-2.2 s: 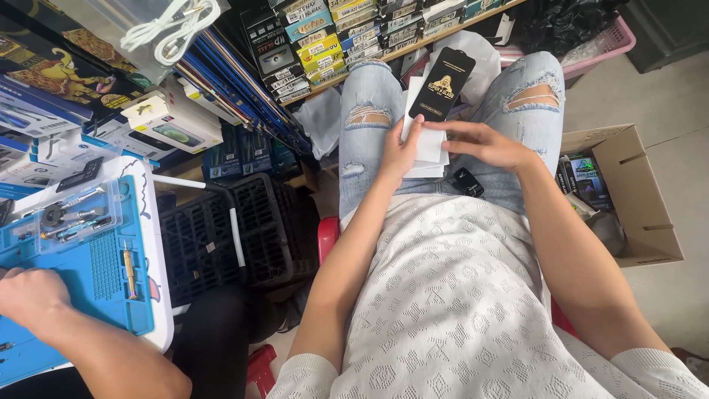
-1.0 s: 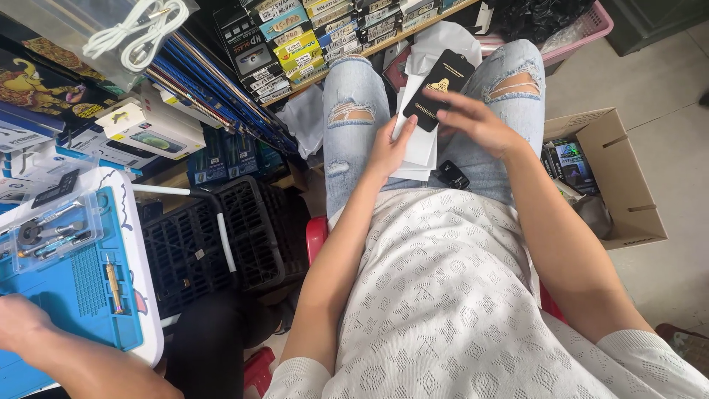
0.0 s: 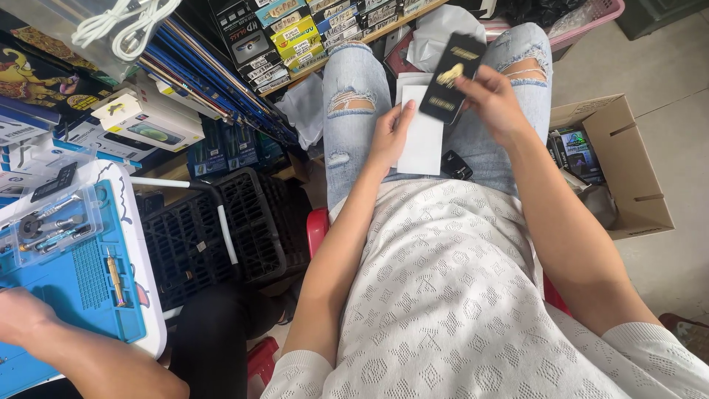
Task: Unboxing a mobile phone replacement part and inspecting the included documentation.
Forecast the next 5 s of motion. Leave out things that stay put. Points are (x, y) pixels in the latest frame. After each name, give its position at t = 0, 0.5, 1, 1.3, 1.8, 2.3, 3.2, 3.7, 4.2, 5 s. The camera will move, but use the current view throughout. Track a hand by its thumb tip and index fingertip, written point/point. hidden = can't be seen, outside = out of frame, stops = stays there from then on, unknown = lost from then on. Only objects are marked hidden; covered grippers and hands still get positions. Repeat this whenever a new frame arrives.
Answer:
black screen protector with gold logo: (452, 78) (469, 53) (450, 77) (446, 78) hidden hidden hidden hidden hidden hidden
white translucent sleeve: (421, 131) (426, 132) (427, 136) (424, 136) (419, 134) (430, 120) (544, 72) (637, 185) (562, 203) (549, 202)
stack of white sleeved screen protectors: (414, 122) (417, 117) (417, 115) (412, 114) (416, 113) (416, 123) (425, 128) (429, 128) (434, 130) (423, 132)
left hand: (412, 103)/(423, 104) (421, 107)/(429, 118) (423, 110)/(431, 106) (421, 110)/(428, 107) (415, 105)/(424, 101) (426, 108)/(428, 107) (426, 114)/(437, 119) (428, 112)/(441, 118) (435, 114)/(445, 118) (423, 115)/(432, 118)
right hand: (456, 82)/(458, 81) (470, 66)/(480, 70) (455, 83)/(476, 33) (450, 88)/(461, 44) (435, 106)/(428, 93) (443, 88)/(438, 82) (589, 49)/(609, 28) (671, 196)/(672, 181) (561, 212)/(572, 195) (552, 195)/(558, 192)

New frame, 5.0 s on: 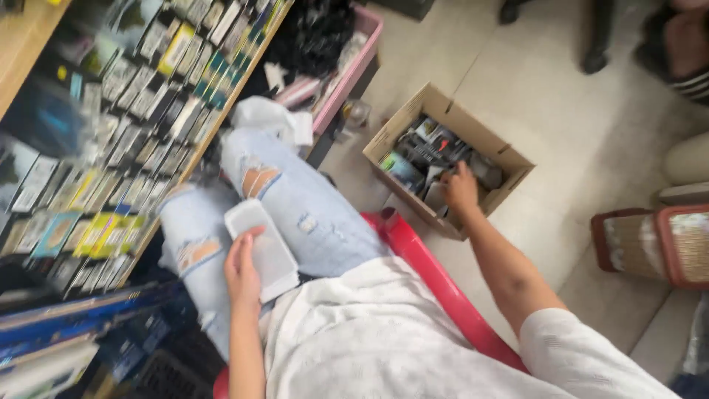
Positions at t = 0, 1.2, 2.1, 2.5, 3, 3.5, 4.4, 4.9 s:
white translucent sleeve: (443, 194) (476, 180) (427, 252) stops
white translucent sleeve: hidden hidden hidden hidden hidden (247, 245) (253, 242) (267, 232)
stack of white sleeved screen protectors: (261, 249) (269, 242) (250, 244) (93, 326) (179, 262) (238, 260) (250, 265) (257, 247)
left hand: (249, 238)/(263, 231) (256, 233)/(270, 224) (246, 240)/(232, 227) (93, 323)/(21, 357) (176, 259)/(114, 247) (233, 251)/(201, 230) (244, 250)/(253, 246) (257, 246)/(252, 222)
right hand: (442, 187)/(444, 181) (496, 174)/(496, 163) (239, 206)/(246, 199) (252, 176)/(252, 184) (250, 177)/(245, 185) (240, 213)/(236, 202) (251, 201)/(253, 210) (253, 180)/(258, 187)

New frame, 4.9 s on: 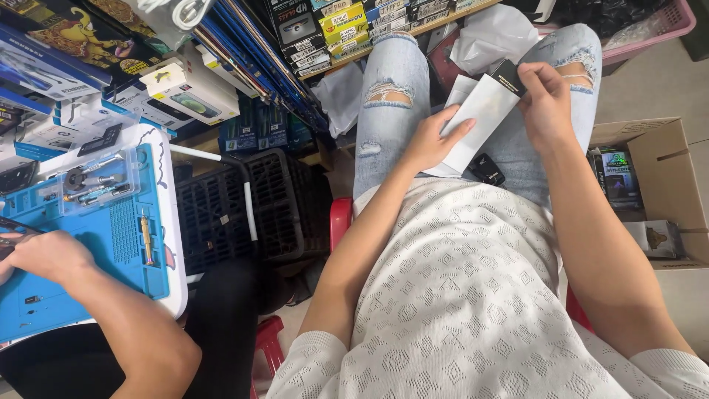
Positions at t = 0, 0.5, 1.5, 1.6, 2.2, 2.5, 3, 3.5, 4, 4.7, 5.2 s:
black screen protector with gold logo: (506, 80) (506, 75) (552, 54) (526, 64) (496, 79) (489, 77) (485, 72) (485, 79) (486, 74) stops
white translucent sleeve: (476, 122) (474, 121) (462, 111) (465, 115) (463, 127) (457, 124) stops
stack of white sleeved screen protectors: (454, 127) (452, 126) (445, 137) (445, 140) stops
left hand: (470, 125)/(460, 106) (468, 122)/(459, 105) (458, 108)/(460, 102) (461, 108)/(466, 105) (462, 111)/(467, 113) (456, 106)/(462, 104) (456, 103)/(460, 99) (452, 110)/(445, 101) stops
right hand: (521, 67)/(521, 76) (506, 75)/(507, 78) (568, 48)/(562, 65) (537, 60)/(539, 66) (504, 75)/(509, 66) (490, 88)/(497, 49) (471, 105)/(456, 95) (479, 94)/(481, 56) (478, 98)/(464, 76) (462, 121)/(447, 97) (511, 71)/(529, 31)

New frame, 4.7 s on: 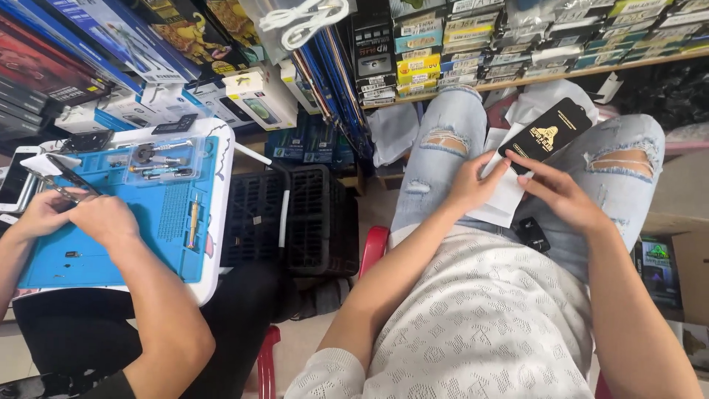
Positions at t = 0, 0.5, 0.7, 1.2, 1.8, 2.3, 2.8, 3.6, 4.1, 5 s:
black screen protector with gold logo: (544, 136) (547, 139) (542, 134) (539, 127) (547, 135) (552, 137) (551, 150) (588, 131) (560, 144) hidden
white translucent sleeve: (505, 183) (512, 183) (509, 181) (514, 176) (521, 179) (536, 177) (545, 187) (544, 186) (545, 190) (567, 180)
stack of white sleeved screen protectors: (493, 197) (494, 198) (492, 196) (494, 194) (493, 196) (497, 194) (512, 182) (510, 173) (510, 170) (497, 183)
left hand: (508, 162)/(497, 149) (511, 163)/(501, 152) (508, 158)/(503, 153) (502, 156)/(500, 150) (513, 158)/(498, 149) (515, 161)/(518, 156) (519, 159)/(526, 162) (524, 169)/(525, 175) (524, 168)/(525, 177) (529, 168)/(515, 165)
right hand: (520, 180)/(508, 154) (575, 143)/(599, 111) (557, 150)/(560, 126) (534, 167)/(519, 161) (529, 169)/(526, 134) (587, 138)/(634, 109) (547, 159)/(547, 156) (583, 139)/(583, 132) (553, 157)/(550, 146) (550, 156)/(553, 137)

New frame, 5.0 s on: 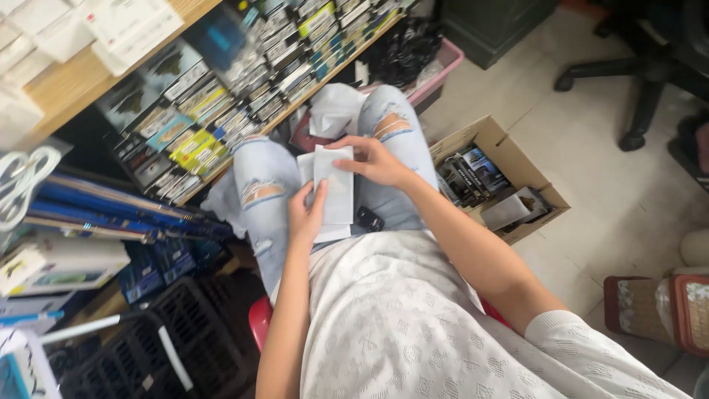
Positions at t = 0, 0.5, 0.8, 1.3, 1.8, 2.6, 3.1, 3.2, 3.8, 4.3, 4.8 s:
white translucent sleeve: (333, 185) (476, 113) (504, 184) (504, 204) (501, 218) stops
stack of white sleeved screen protectors: (319, 202) (333, 200) (336, 197) (336, 194) (328, 195) (309, 195) (322, 200) stops
left hand: (328, 178)/(325, 177) (337, 191)/(343, 187) (339, 192)/(349, 186) (339, 190)/(347, 184) (327, 193)/(336, 183) (321, 187)/(301, 165) (332, 188)/(335, 190) (332, 188)/(335, 193) (334, 189)/(337, 197) (334, 189)/(337, 196) (330, 191)/(332, 206)
right hand: (332, 162)/(324, 146) (501, 109)/(502, 109) (519, 174)/(521, 174) (509, 214)/(509, 208) (496, 168)/(499, 160) (335, 158)/(336, 152) (339, 151)/(339, 155) (339, 153)/(339, 157) (346, 145)/(343, 149) (341, 149)/(342, 155) (340, 148)/(342, 152)

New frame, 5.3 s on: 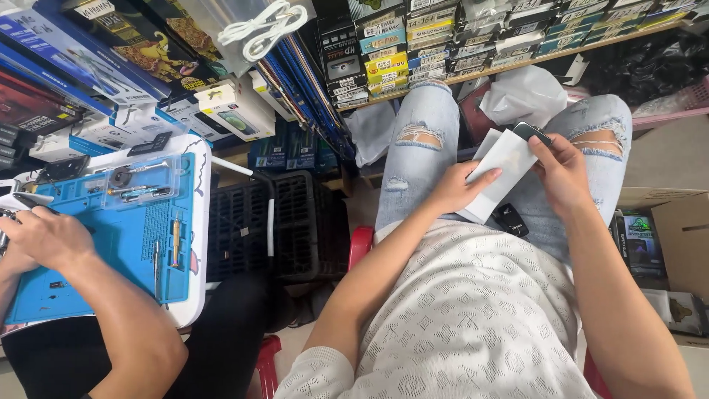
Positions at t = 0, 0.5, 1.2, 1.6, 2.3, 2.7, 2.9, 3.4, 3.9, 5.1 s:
black screen protector with gold logo: (528, 136) (531, 132) (588, 120) (531, 139) (515, 133) (522, 143) stops
white translucent sleeve: (497, 175) (501, 171) (499, 170) (487, 176) (482, 179) (483, 185) (484, 183) (486, 182) (481, 176) (484, 176)
left hand: (498, 172)/(493, 183) (498, 170)/(489, 184) (495, 168)/(493, 176) (493, 166)/(491, 177) (485, 158)/(481, 173) (490, 165)/(480, 180) (492, 164)/(484, 181) (493, 164)/(477, 182) (489, 161)/(483, 178) (491, 162)/(483, 178)
right hand: (533, 139)/(531, 144) (536, 135)/(535, 141) (602, 120)/(597, 132) (546, 133)/(538, 128) (498, 166)/(485, 146) (540, 135)/(540, 106) (521, 147)/(525, 112) (526, 146)/(525, 118) (492, 176)/(482, 149) (536, 139)/(549, 104)

